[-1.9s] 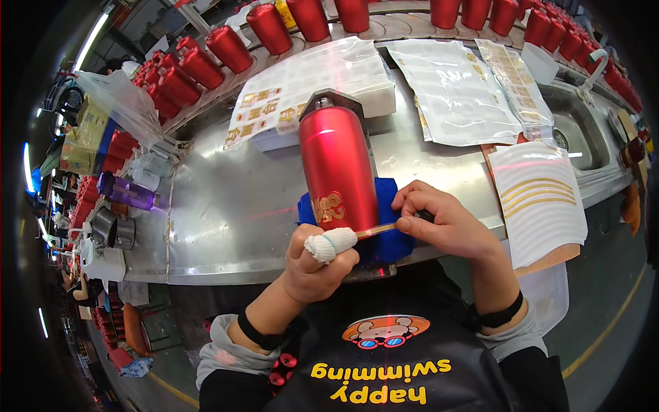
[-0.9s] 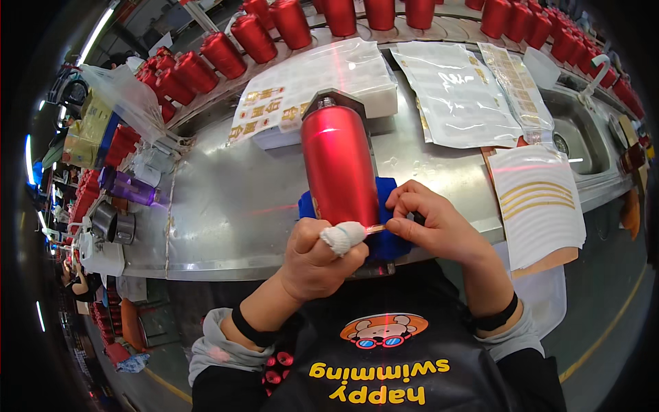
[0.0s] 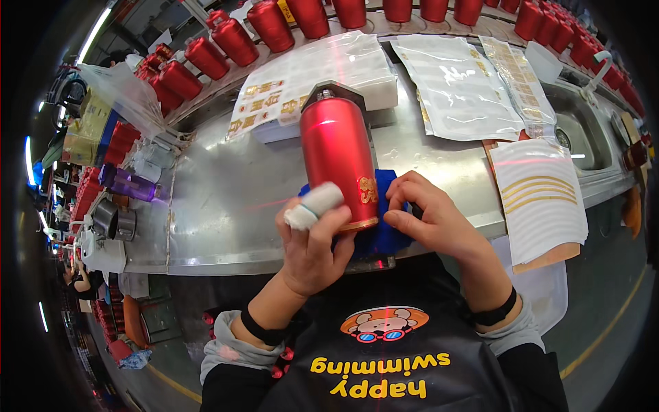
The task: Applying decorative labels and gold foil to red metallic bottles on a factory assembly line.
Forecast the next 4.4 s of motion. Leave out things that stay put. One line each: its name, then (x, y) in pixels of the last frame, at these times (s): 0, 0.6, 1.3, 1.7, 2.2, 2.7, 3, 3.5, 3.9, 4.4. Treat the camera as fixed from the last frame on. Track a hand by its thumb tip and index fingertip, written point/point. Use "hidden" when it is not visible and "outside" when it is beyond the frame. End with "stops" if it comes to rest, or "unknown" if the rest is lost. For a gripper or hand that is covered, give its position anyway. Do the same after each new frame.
dark green squeegee: (415, 211) hidden hidden hidden hidden (417, 217) (413, 224) (413, 221) (400, 231) (395, 234)
left hand: (344, 230)/(339, 209) (346, 219)/(309, 174) (334, 251)/(314, 221) (351, 251)/(360, 225) (357, 243)/(368, 234) (333, 230)/(330, 212) (360, 226)/(385, 213) (368, 231)/(400, 219) (347, 219)/(333, 190) (352, 220)/(334, 187)
right hand: (385, 221)/(393, 206) (377, 230)/(373, 173) (376, 228)/(373, 173) (377, 227)/(373, 172) (376, 228)/(373, 172) (412, 210)/(411, 194) (403, 217)/(405, 203) (398, 221)/(398, 205) (388, 224)/(389, 211) (385, 225)/(386, 212)

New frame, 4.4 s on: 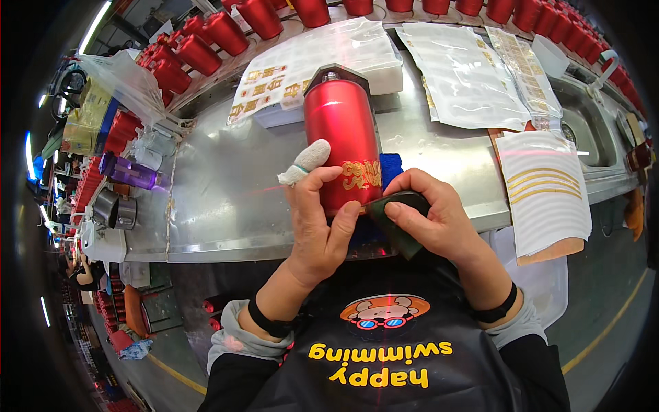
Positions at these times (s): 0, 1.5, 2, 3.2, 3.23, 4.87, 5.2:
red metallic bottle: (342, 142) (349, 142) (347, 140) (339, 146) (338, 147) (342, 153) (348, 158)
thin gold foil strip: hidden (356, 208) (347, 209) (342, 212) (342, 212) (355, 212) (354, 214)
dark green squeegee: (398, 219) (407, 215) (388, 202) (383, 204) (384, 204) hidden hidden
small square gold decal: hidden hidden hidden hidden hidden (481, 72) (429, 108)
small square gold decal: hidden hidden hidden hidden hidden (498, 68) (453, 82)
left hand: (355, 204)/(336, 170) (327, 240)/(322, 222) (350, 210)/(319, 165) (353, 212)/(303, 160) (353, 212)/(304, 160) (340, 188)/(312, 123) (409, 103)/(405, 84)
right hand: (389, 210)/(390, 197) (400, 203)/(402, 198) (379, 187)/(388, 185) (376, 188)/(385, 181) (376, 188)/(386, 180) (502, 57)/(507, 54) (458, 72)/(467, 63)

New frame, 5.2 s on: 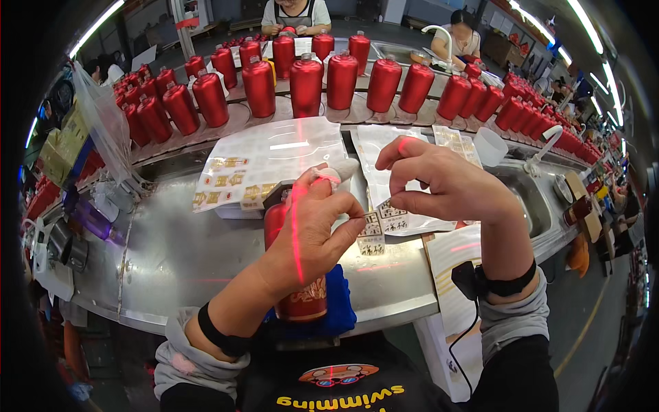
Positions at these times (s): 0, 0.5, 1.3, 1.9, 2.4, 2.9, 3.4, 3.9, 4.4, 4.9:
small square gold decal: (371, 234) (328, 246) (346, 244) (303, 253) (400, 167) (358, 176) (304, 243) (303, 246) stops
small square gold decal: (393, 215) (423, 192) hidden hidden (421, 194) stops
left hand: (354, 230)/(353, 212) (312, 247)/(311, 240) (306, 311)/(267, 259) (314, 312)/(268, 257) (314, 316)/(268, 258) (315, 313)/(263, 251) (286, 273)/(263, 226) (288, 229)/(275, 206) (295, 245)/(268, 211) (300, 246)/(266, 205)
right hand: (399, 203)/(408, 195) (435, 185)/(440, 181) (352, 236)/(361, 234) (306, 235)/(314, 232) (399, 162)/(406, 162) (369, 174)/(374, 174) (306, 230)/(316, 223) (314, 262)/(309, 231) (310, 273)/(307, 237) (308, 276)/(306, 235)

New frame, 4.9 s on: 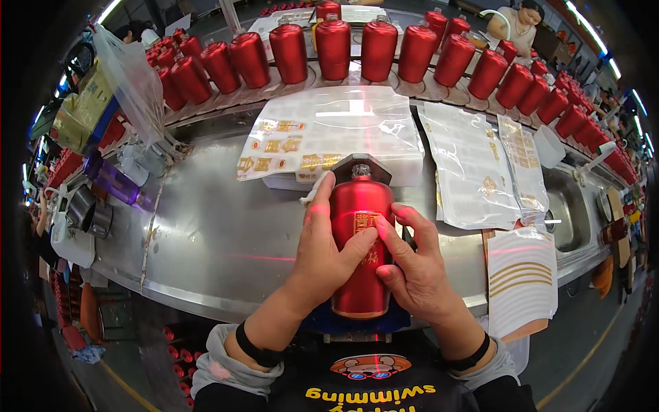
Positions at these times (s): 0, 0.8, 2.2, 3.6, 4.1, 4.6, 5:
red metallic bottle: (361, 245) (363, 246) (362, 246) (352, 260) (352, 242) (348, 249) (296, 317)
thin gold foil strip: (360, 314) (359, 314) (363, 314) (357, 330) hidden hidden hidden
dark green squeegee: hidden hidden (410, 274) (422, 244) (413, 275) (400, 309) (387, 339)
small square gold decal: (368, 235) (366, 233) (366, 238) (351, 258) (358, 253) (366, 255) (331, 338)
left hand: (366, 232)/(328, 180) (379, 233)/(336, 176) (361, 296)/(351, 228) (350, 173)/(363, 182) (343, 166)/(357, 169) (339, 173)/(344, 173) (243, 280)/(232, 252)
right hand: (373, 268)/(377, 222) (381, 264)/(396, 209) (390, 264)/(400, 254) (412, 239)/(418, 225) (356, 334)/(345, 331) (359, 329)/(349, 333) (386, 339)/(391, 325)

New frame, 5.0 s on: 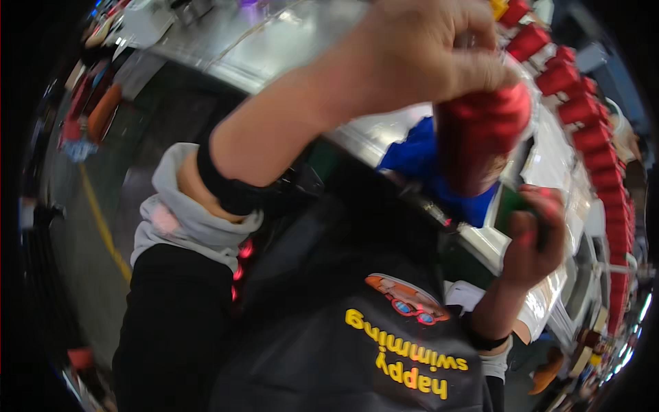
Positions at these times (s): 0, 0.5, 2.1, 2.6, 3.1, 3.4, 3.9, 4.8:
red metallic bottle: (480, 132) (197, 170) hidden hidden hidden hidden hidden hidden
dark green squeegee: (512, 210) (431, 152) hidden hidden hidden hidden hidden (544, 133)
left hand: (488, 66)/(473, 49) (186, 163)/(177, 163) (232, 214)/(221, 207) (288, 159)/(292, 152) (498, 96)/(517, 126) (502, 106)/(495, 121) (430, 35)/(412, 24) (544, 47)/(550, 51)
right hand: (508, 212)/(528, 194) (441, 125)/(421, 116) unknown

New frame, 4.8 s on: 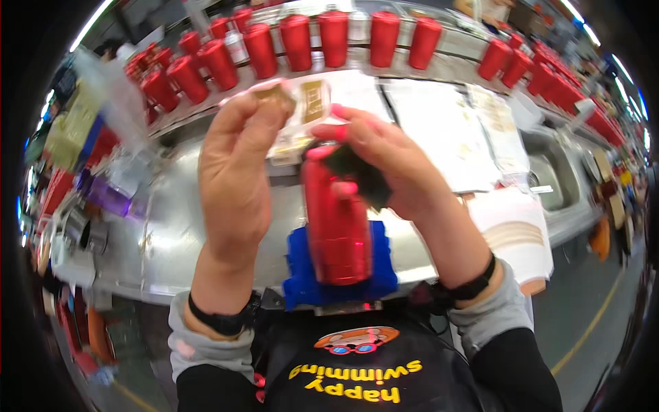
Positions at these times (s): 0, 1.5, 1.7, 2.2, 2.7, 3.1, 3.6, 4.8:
large gold two-character decal: (274, 101) (348, 209) (345, 208) stops
left hand: (256, 117)/(271, 103) (351, 278)/(301, 213) (333, 260)/(295, 197) (342, 219)/(306, 179) (341, 216)/(305, 178) (340, 216)/(303, 176) (335, 214)/(303, 177) (332, 213)/(303, 178)
right hand: (353, 117)/(323, 119) (352, 183)/(361, 172) (344, 182)/(354, 170) (342, 179)/(353, 167) (342, 181)/(351, 169) (341, 180)/(349, 167) (340, 180)/(351, 167) (357, 212)/(365, 169)

